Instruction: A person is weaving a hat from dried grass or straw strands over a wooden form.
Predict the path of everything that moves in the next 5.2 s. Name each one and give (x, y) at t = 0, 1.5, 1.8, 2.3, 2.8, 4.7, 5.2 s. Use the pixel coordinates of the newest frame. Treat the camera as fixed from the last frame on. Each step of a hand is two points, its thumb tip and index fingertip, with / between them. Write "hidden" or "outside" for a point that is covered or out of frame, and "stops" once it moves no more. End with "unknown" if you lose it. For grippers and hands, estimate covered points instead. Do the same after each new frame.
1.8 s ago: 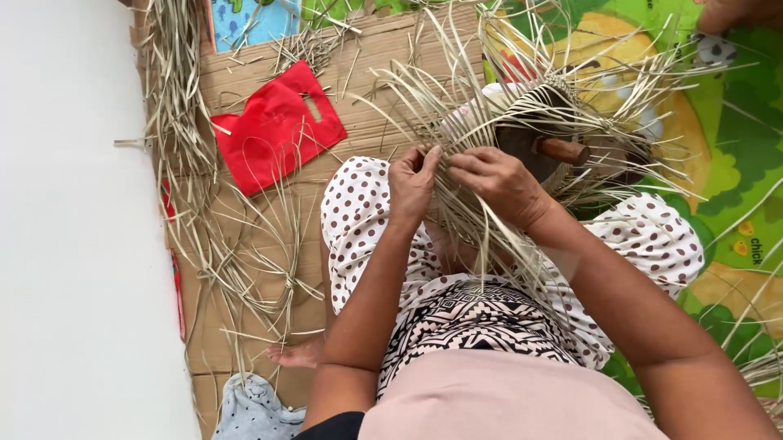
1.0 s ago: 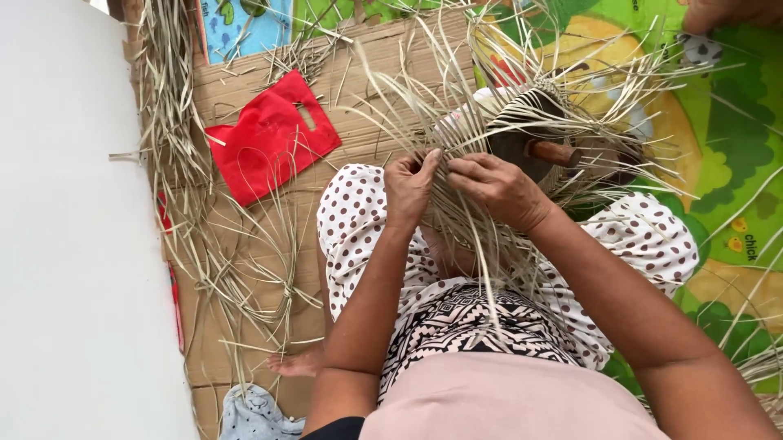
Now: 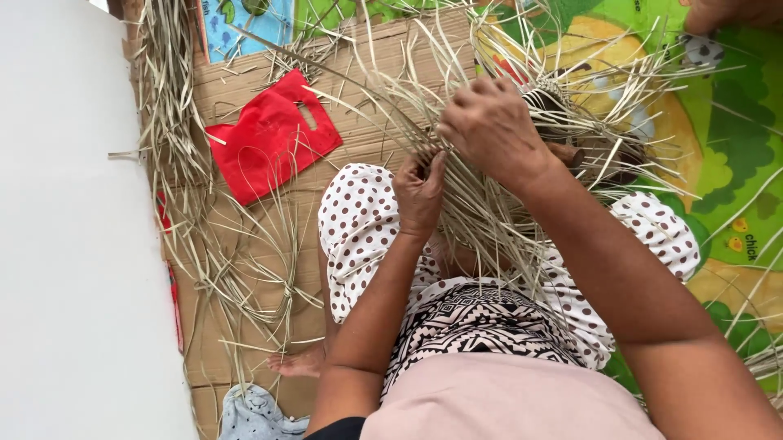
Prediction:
partly woven straw hat on wooden form: (508, 156) (514, 150) (519, 152) (519, 152) (519, 152) (519, 152) (541, 143)
single dried straw strand: hidden (564, 269) (575, 265) (585, 260) (574, 226) hidden hidden
left hand: (442, 156)/(443, 153) (441, 139)/(434, 156) (482, 189)/(453, 165) (569, 260)/(570, 254) (561, 238)/(573, 235) (358, 195)/(359, 187) (499, 161)/(475, 166)
right hand: (434, 123)/(449, 118) (598, 296)/(593, 281) (604, 286)/(600, 274) (608, 276)/(604, 262) (594, 224)/(589, 223) unknown

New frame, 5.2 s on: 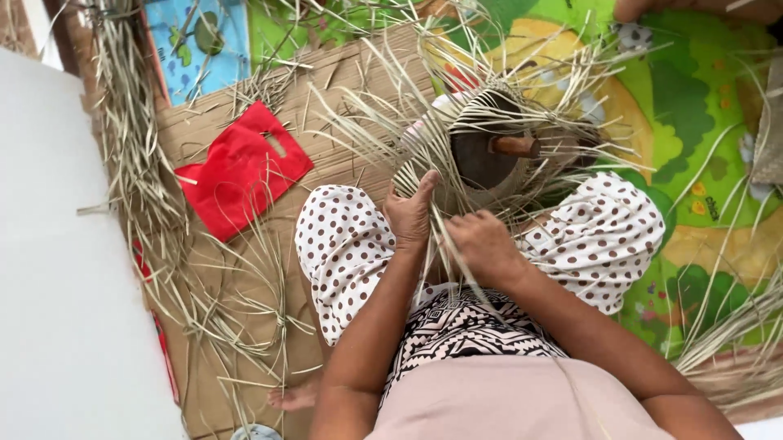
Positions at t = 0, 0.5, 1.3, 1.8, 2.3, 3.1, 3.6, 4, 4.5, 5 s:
partly woven straw hat on wooden form: (477, 153) (479, 145) (476, 151) (477, 153) (481, 148) (478, 149) (465, 161) (461, 155) stops
left hand: (443, 174)/(423, 181) (457, 194)/(421, 191) (454, 148)/(447, 143) (455, 144)/(452, 144) (452, 138)/(444, 147) (404, 199)/(409, 189) (387, 196)/(398, 187) (392, 195)/(401, 186) (395, 190)/(405, 185) (399, 187)/(401, 177)
right hand: (444, 242)/(451, 229) (510, 121)/(501, 137) (468, 138)/(460, 136) (459, 132)/(454, 127) (424, 187)/(414, 189) (380, 254)/(369, 252) (486, 190)/(463, 152) (417, 179)/(399, 179) (392, 174)/(397, 174) (402, 179)/(400, 181)

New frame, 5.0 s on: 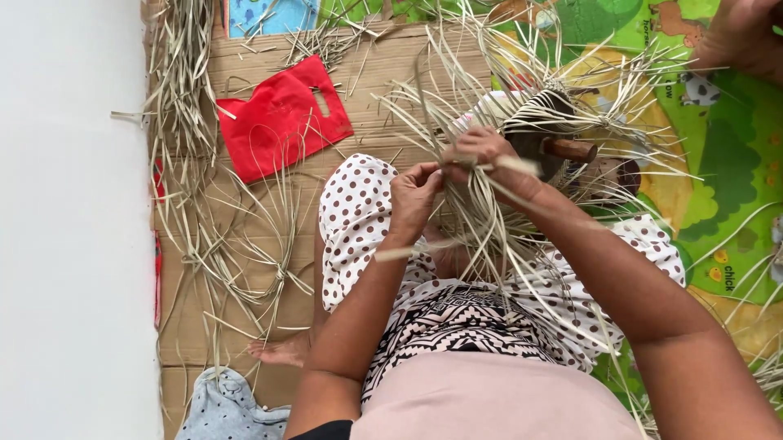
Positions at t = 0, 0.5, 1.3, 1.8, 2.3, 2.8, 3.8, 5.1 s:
left hand: (442, 174)/(446, 165) (437, 166)/(437, 161) (442, 163)/(438, 163) (451, 160)/(446, 159) (453, 165)/(456, 161) (453, 161)/(454, 160) (450, 162)/(448, 174) (453, 156)/(451, 158)
right hand: (447, 167)/(445, 168) (424, 150)/(440, 143) (445, 165)/(459, 163) (428, 153)/(454, 139) (443, 137)/(443, 140) (460, 178)/(455, 175) (452, 152)/(452, 150) (451, 155)/(474, 146)

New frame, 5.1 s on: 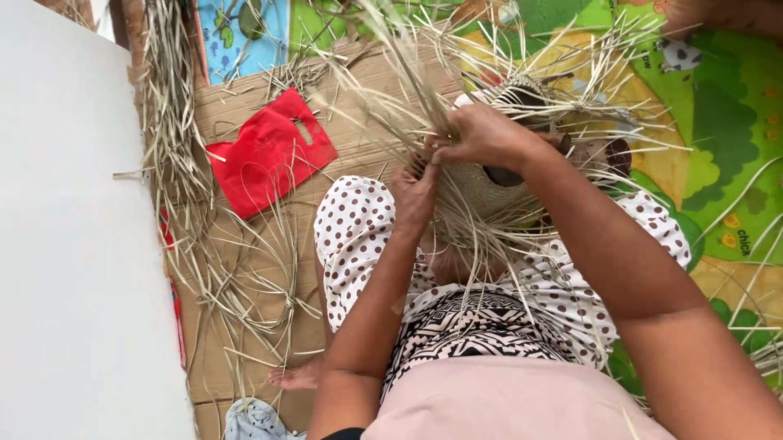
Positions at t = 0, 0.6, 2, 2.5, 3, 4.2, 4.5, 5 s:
left hand: (438, 161)/(438, 163) (444, 156)/(445, 160) (446, 147)/(444, 149) (452, 151)/(452, 152) (451, 144)/(449, 147) (451, 140)/(443, 144) (456, 147)/(451, 157) (464, 139)/(430, 138)
right hand: (433, 161)/(456, 149) (456, 173)/(452, 173) (457, 156)/(459, 152) (434, 139)/(454, 135) (461, 162)/(458, 158) (461, 154)/(465, 153) (446, 133)/(451, 130) (465, 149)/(464, 145)

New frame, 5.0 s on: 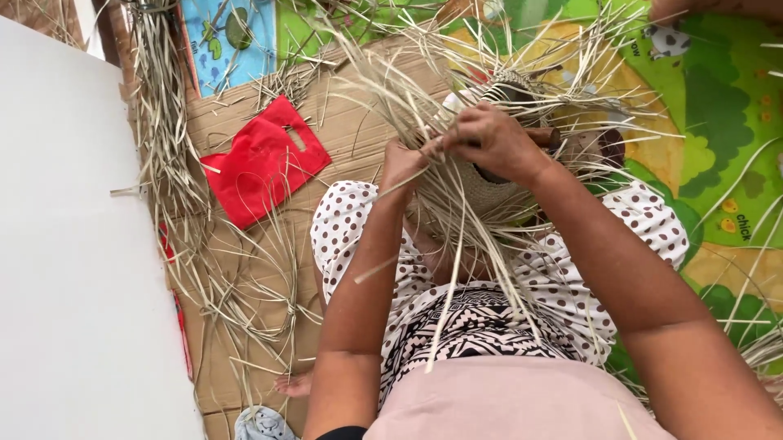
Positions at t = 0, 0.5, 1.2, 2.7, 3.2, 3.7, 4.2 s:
left hand: (447, 140)/(416, 141) (447, 139)/(441, 144) (456, 141)/(450, 143) (455, 141)/(447, 142) (457, 134)/(447, 139) (455, 136)/(448, 137) (453, 135)/(443, 133)
right hand: (450, 149)/(448, 146) (432, 115)/(424, 108) (446, 113)/(442, 109) (444, 122)/(446, 119) (467, 145)/(468, 146) (446, 111)/(436, 111) (467, 124)/(466, 122)

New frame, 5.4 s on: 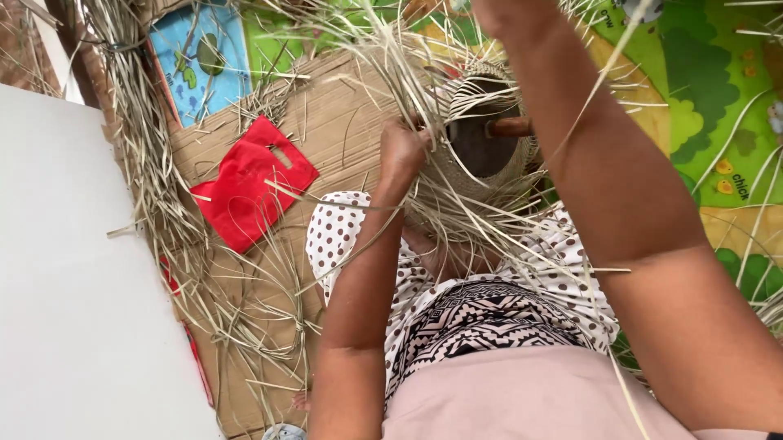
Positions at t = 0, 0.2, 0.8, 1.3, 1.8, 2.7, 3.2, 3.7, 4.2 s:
partly woven straw hat on wooden form: (475, 139) (474, 138) (471, 144) (469, 143) (468, 143) (477, 142) (467, 147) (466, 145) (461, 149)
left hand: (445, 125)/(432, 128) (444, 126)/(435, 128) (433, 121)/(417, 132) (444, 155)/(425, 156) (424, 151)/(417, 153) (398, 164)/(402, 173) (394, 190)/(391, 185) (391, 187)/(396, 181) (391, 194)/(399, 189)

